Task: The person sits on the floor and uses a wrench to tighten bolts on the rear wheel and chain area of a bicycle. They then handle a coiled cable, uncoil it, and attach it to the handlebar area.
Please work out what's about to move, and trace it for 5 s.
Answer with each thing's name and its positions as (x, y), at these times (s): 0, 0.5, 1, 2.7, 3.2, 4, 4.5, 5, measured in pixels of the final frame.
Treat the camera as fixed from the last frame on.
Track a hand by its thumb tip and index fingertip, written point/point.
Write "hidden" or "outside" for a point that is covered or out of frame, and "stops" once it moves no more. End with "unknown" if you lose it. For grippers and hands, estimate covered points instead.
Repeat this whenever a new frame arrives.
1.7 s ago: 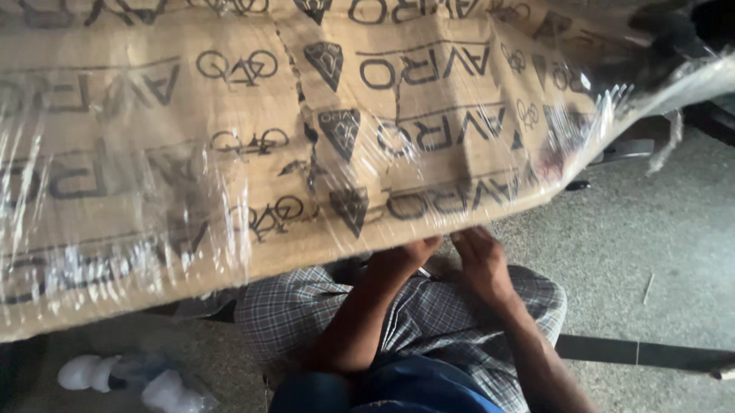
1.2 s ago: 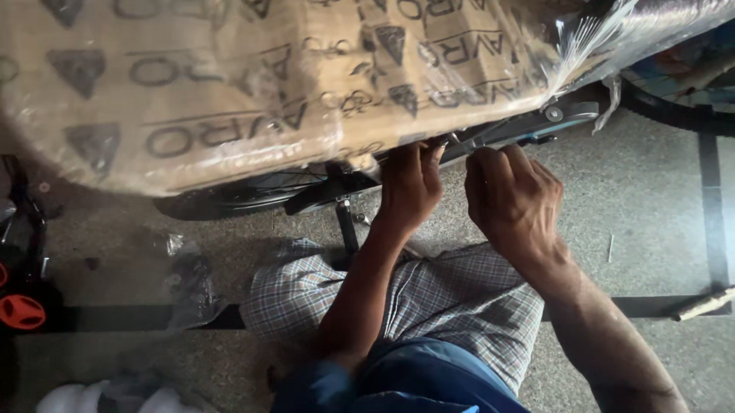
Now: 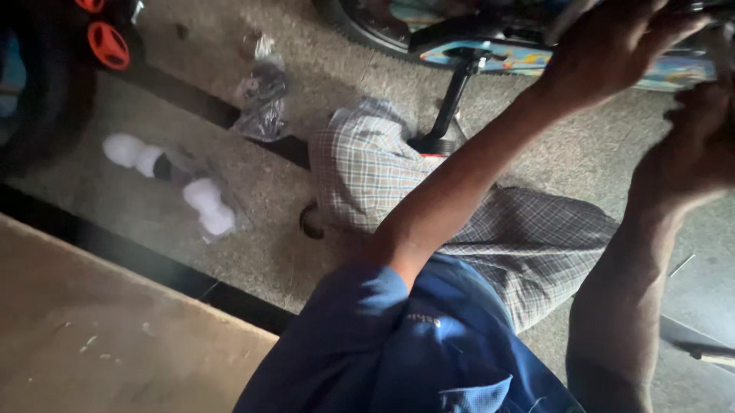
small silver wrench: (676, 69) (705, 44) (692, 48) (537, 128) (515, 128) (478, 129) stops
left hand: (682, 33)/outside (652, 41)/(626, 29) (666, 39)/(671, 12) unknown
right hand: (699, 99)/(687, 92) (705, 76)/(716, 56) (692, 80)/(697, 66) (540, 137)/(539, 132) (493, 140)/(496, 130) (479, 134)/(486, 125) (382, 105)/(381, 97) (330, 82)/(331, 81)

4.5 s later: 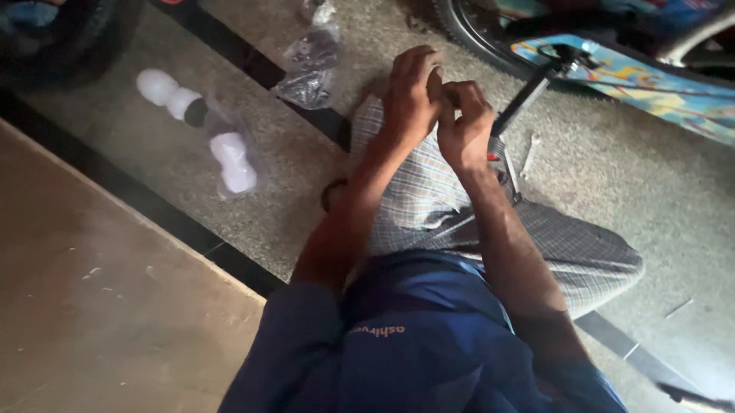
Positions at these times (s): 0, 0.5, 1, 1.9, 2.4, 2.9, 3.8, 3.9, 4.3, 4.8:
metal pliers: outside outside outside (564, 165) (528, 174) (534, 84) (598, 39) (602, 39) (611, 64) (603, 20)
left hand: (440, 70)/(436, 54) outside outside (604, 126)/(629, 98) outside (562, 55)/(583, 15) outside outside (727, 47)/(701, 25) outside
right hand: (444, 96)/(445, 88) (394, 64)/(396, 63) (401, 64)/(404, 60) (625, 143)/(615, 128) (641, 197)/(641, 124) (731, 99)/outside outside outside outside outside

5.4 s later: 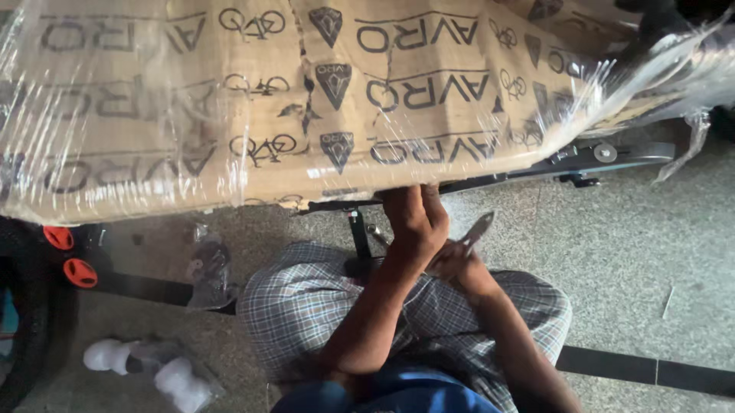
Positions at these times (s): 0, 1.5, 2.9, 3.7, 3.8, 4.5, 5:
small silver wrench: hidden hidden (474, 177) (466, 179) (463, 192) (451, 232) (451, 241)
metal pliers: (465, 243) (457, 224) stops
left hand: (431, 177)/(426, 162) (439, 167)/(435, 161) (444, 167)/(445, 174) (439, 170)/(439, 172) (438, 170)/(440, 171) (446, 175)/(445, 169) (449, 181)/(420, 155)
right hand: (442, 262)/(429, 258) (459, 241)/(455, 230) (487, 235)/(488, 225) (465, 193)/(477, 182) (461, 201)/(466, 190) (449, 239)/(450, 226) (446, 247)/(447, 233)

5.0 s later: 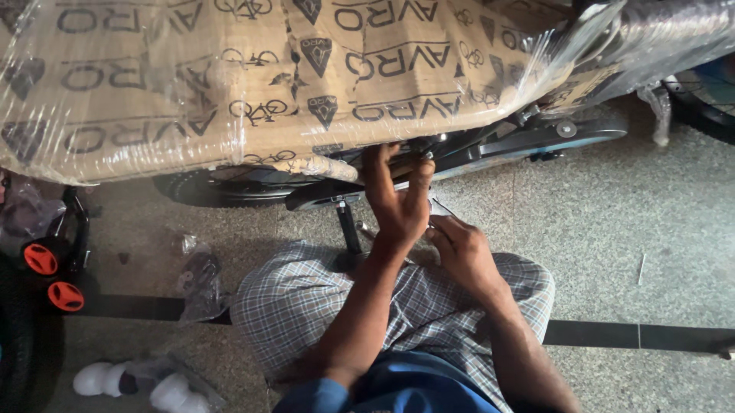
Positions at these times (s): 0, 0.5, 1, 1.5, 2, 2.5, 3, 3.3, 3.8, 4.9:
bicycle wrapped in cardboard and plastic: (540, 83) (540, 83) (541, 97) (533, 149) (524, 143) (534, 146) (575, 184) stops
small silver wrench: (434, 226) (630, 121) hidden hidden hidden hidden (543, 231) (543, 165) (520, 149) (514, 156)
left hand: (426, 163)/(397, 141) (441, 147)/(405, 117) (433, 171)/(400, 122) (423, 212)/(407, 157) (424, 192)/(419, 161) (431, 162)/(408, 155) (431, 162)/(419, 150) (427, 157)/(418, 144) (426, 153)/(428, 143) (431, 163)/(430, 149)
right hand: (430, 232)/(430, 219) (622, 118)/(630, 99) (664, 20)/(650, 33) (681, 117)/(654, 130) (632, 119)/(637, 110) (508, 165)/(507, 165) (526, 222)/(524, 218) (556, 190)/(561, 171) (523, 162)/(521, 138) (526, 165)/(518, 151)

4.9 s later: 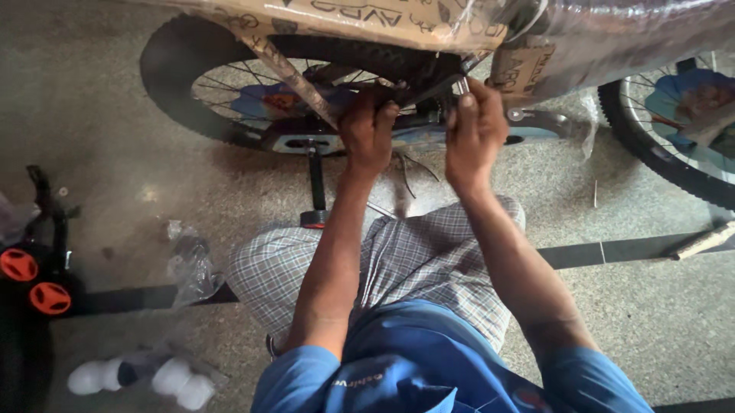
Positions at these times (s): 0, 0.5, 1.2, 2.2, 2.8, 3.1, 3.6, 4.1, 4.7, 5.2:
small silver wrench: (462, 88) (495, 60) (506, 47) (511, 47) (516, 48) (486, 80) (474, 81) (487, 65) (486, 82) (504, 59)
right hand: (473, 94)/(464, 84) (504, 55)/(496, 68) (516, 47)/(518, 43) (530, 50)/(540, 30) (542, 51)/(546, 52) (502, 100)/(511, 78) (482, 98)/(475, 79) (492, 76)/(475, 75) (495, 103)/(504, 91) (530, 72)/(529, 79)

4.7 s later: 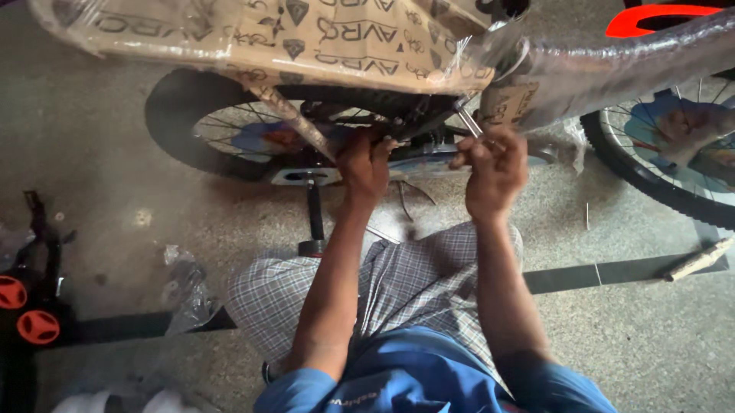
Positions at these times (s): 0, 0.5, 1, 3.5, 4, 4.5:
bicycle wrapped in cardboard and plastic: (494, 98) (494, 98) (494, 98) (476, 86) (484, 94) (498, 92)
small silver wrench: (471, 124) (487, 104) (498, 85) hidden hidden hidden
left hand: (388, 137)/(386, 130) (382, 133)/(381, 133) (388, 134)/(387, 129) (407, 138)/(378, 97) (403, 134)/(381, 102) (414, 135)/(399, 106)
right hand: (480, 142)/(487, 131) (510, 115)/(510, 121) (518, 82)/(521, 83) unknown

